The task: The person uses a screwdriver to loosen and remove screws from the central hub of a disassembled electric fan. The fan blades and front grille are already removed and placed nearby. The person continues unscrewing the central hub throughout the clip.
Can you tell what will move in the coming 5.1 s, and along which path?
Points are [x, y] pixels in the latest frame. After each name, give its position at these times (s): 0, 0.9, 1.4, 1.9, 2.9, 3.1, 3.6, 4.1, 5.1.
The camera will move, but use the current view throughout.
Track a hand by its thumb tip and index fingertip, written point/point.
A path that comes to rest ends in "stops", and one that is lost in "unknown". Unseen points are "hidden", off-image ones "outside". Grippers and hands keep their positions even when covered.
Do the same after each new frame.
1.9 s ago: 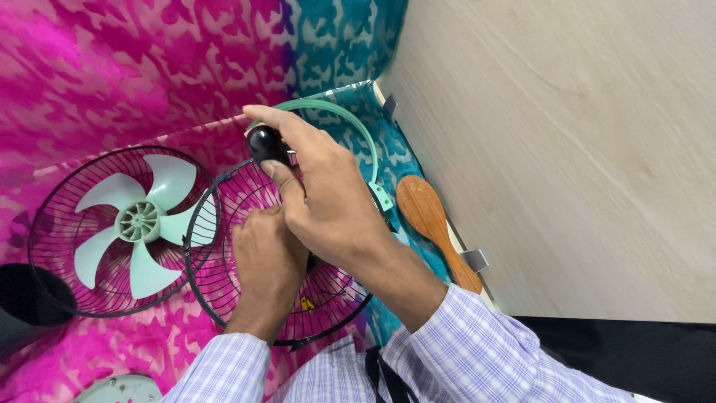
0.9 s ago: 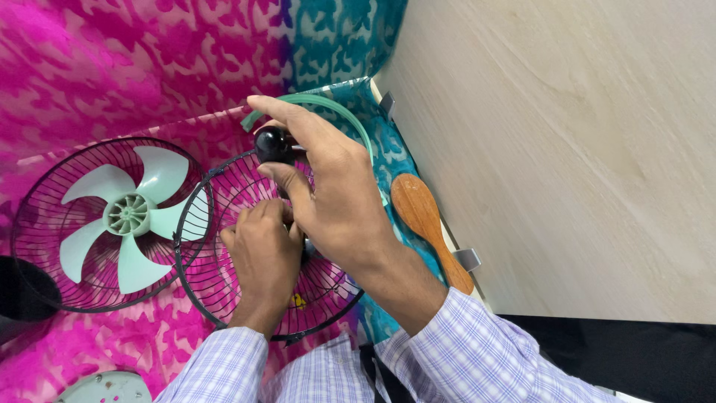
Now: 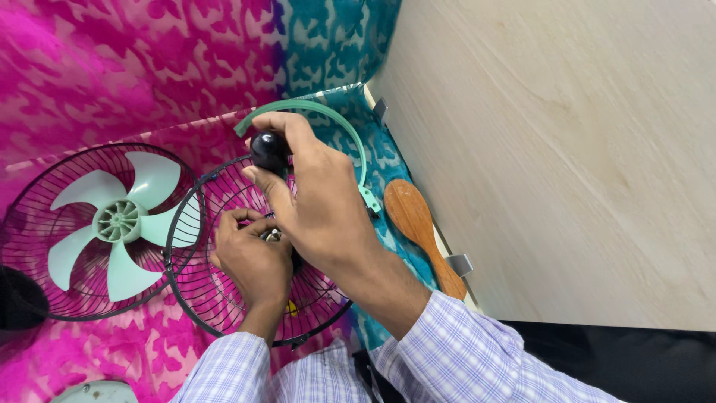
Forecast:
black-handled screwdriver: [271, 157] [286, 144] [275, 151] [264, 168] [252, 163] [271, 154] [277, 153] [294, 151] [315, 162]
left hand: [289, 234]/[281, 228] [298, 228]/[285, 227] [298, 233]/[284, 218] [287, 224]/[282, 221] [294, 216]/[281, 224] [289, 219]/[280, 222] [294, 228]/[281, 228] [293, 229]/[286, 220] [297, 225]/[283, 224]
right hand: [242, 163]/[252, 116] [274, 158]/[280, 112] [270, 162]/[292, 107] [251, 187]/[253, 142] [229, 178]/[248, 141] [250, 161]/[263, 119] [248, 166]/[264, 132] [268, 161]/[282, 132] [296, 162]/[314, 139]

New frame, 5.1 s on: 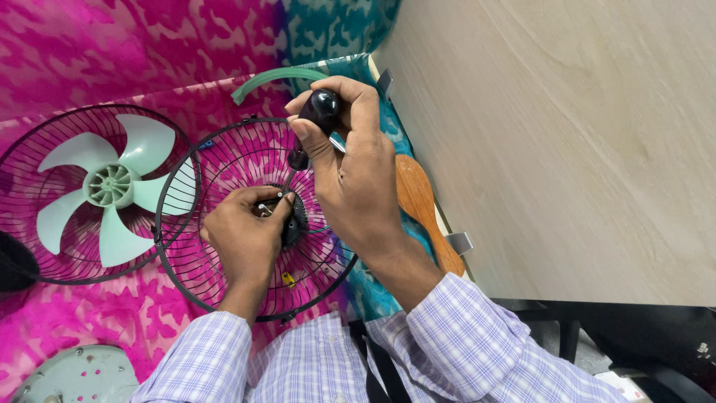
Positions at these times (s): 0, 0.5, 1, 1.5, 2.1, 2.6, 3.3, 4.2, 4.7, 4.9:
black-handled screwdriver: [313, 123] [307, 128] [307, 126] [308, 126] [305, 127] [286, 127] [278, 121] [249, 130] [256, 133] [248, 127]
left hand: [292, 196]/[278, 195] [294, 196]/[279, 194] [294, 195]/[282, 196] [294, 196]/[283, 198] [294, 196]/[283, 196] [293, 197]/[282, 194] [293, 194]/[274, 181] [285, 205]/[272, 202] [270, 193]/[257, 190] [271, 189]/[262, 182]
right hand: [293, 122]/[313, 98] [289, 127]/[304, 99] [287, 130]/[303, 98] [287, 130]/[305, 99] [285, 131]/[301, 100] [252, 124]/[291, 100] [254, 130]/[247, 82] [223, 143]/[221, 97] [227, 144]/[213, 92] [249, 138]/[207, 93]

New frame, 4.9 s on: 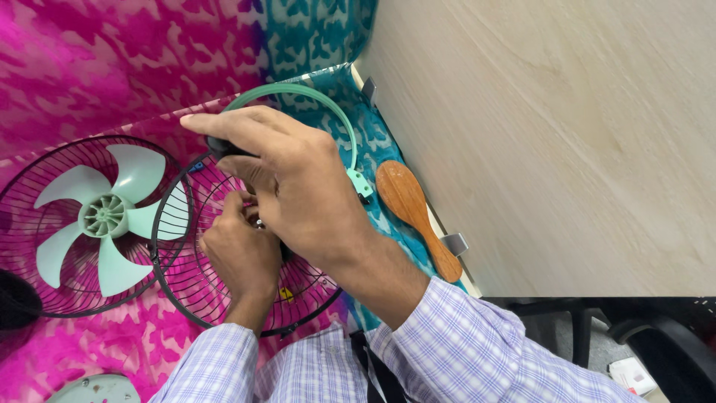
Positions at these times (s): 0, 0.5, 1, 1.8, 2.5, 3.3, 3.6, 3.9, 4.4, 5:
black-handled screwdriver: [229, 150] [235, 153] [228, 158] [224, 178] [228, 169] [232, 167] [236, 167] [239, 166] [233, 166] [238, 158]
left hand: [265, 205]/[256, 199] [260, 208]/[255, 203] [270, 210]/[265, 206] [268, 199]/[261, 213] [281, 199]/[267, 210] [275, 208]/[260, 222] [279, 216]/[267, 220] [272, 215]/[261, 212] [270, 210]/[265, 222] [281, 215]/[270, 205]
right hand: [232, 161]/[186, 121] [206, 174]/[195, 112] [195, 178]/[198, 130] [193, 202]/[196, 147] [201, 190]/[200, 135] [206, 191]/[204, 132] [206, 190]/[205, 135] [216, 186]/[212, 132] [211, 190]/[199, 123] [225, 175]/[204, 119]

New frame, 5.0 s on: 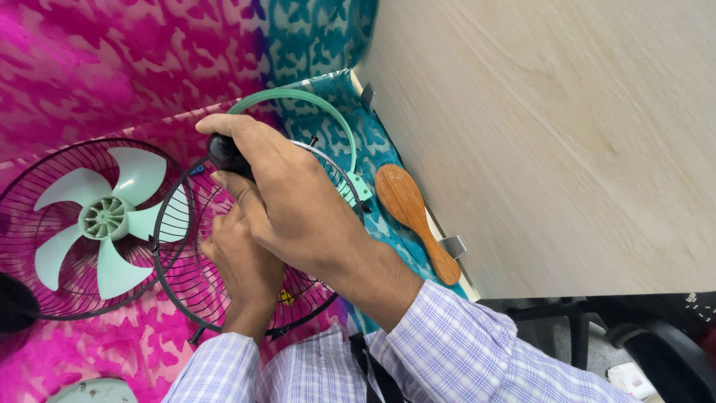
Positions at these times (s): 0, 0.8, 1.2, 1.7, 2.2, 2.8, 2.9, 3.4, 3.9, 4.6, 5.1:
black-handled screwdriver: [234, 160] [238, 166] [240, 184] [240, 160] [241, 162] [249, 162] [253, 159] [261, 153] [258, 158] [299, 139] [310, 141]
left hand: [279, 216]/[268, 206] [271, 203]/[257, 216] [272, 206]/[258, 211] [274, 206]/[264, 211] [275, 194]/[265, 207] [283, 204]/[267, 215] [276, 195]/[261, 202] [274, 208]/[264, 201] [274, 208]/[266, 206] [274, 215]/[265, 201] [276, 236]/[279, 214]
right hand: [221, 177]/[200, 122] [225, 184]/[208, 132] [204, 209]/[211, 154] [242, 174]/[210, 119] [225, 185]/[217, 129] [229, 174]/[215, 131] [236, 172]/[216, 124] [229, 169]/[231, 123] [233, 175]/[225, 121] [263, 148]/[278, 114] [277, 145]/[290, 111]

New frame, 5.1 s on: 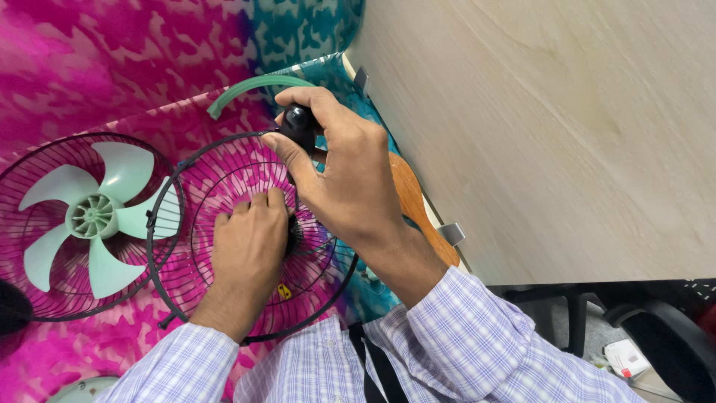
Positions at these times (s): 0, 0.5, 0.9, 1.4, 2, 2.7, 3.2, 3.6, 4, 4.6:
black-handled screwdriver: [298, 130] [297, 133] [298, 134] [302, 134] [316, 135] [281, 149] [275, 153] [273, 153] [274, 150] [262, 151]
left hand: [267, 232]/[269, 210] [269, 222]/[269, 215] [277, 217]/[273, 212] [273, 215]/[268, 217] [274, 211]/[266, 203] [273, 210]/[262, 196] [275, 210]/[265, 196] stops
right hand: [264, 135]/[276, 99] [267, 134]/[279, 100] [267, 137]/[278, 104] [272, 135]/[283, 105] [292, 123]/[308, 88] [255, 150]/[266, 112] [244, 163]/[255, 121] [243, 165]/[251, 118] [242, 160]/[254, 113] [229, 159]/[231, 111]

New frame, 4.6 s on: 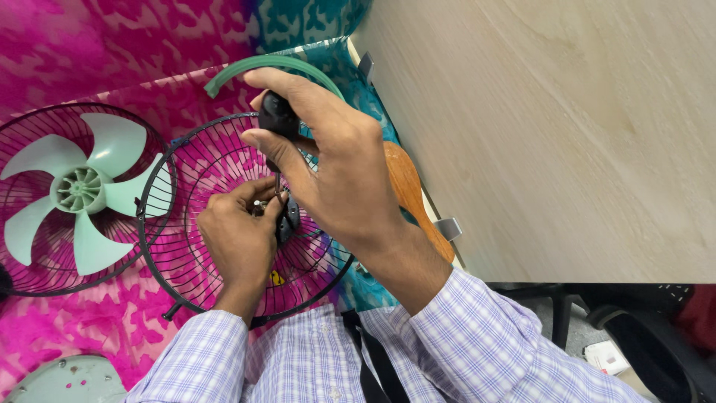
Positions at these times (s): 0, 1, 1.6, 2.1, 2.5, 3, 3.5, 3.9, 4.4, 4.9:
black-handled screwdriver: [277, 128] [271, 110] [241, 112] [249, 107] [229, 134] [246, 154] [260, 126] [261, 137] [265, 128] [258, 133]
left hand: [281, 194]/[271, 177] [282, 201]/[269, 178] [273, 201]/[263, 188] [269, 188]/[257, 206] [268, 194]/[260, 188] [272, 195]/[261, 207] [277, 210]/[270, 198] [270, 197]/[263, 197] [274, 203]/[267, 189] [273, 195]/[267, 192]
right hand: [242, 134]/[248, 81] [255, 117]/[241, 70] [224, 131]/[214, 72] [205, 169]/[189, 119] [212, 154]/[205, 100] [213, 165]/[189, 127] [255, 142]/[237, 94] [231, 151]/[217, 94] [244, 146]/[230, 83] [236, 152]/[221, 87]

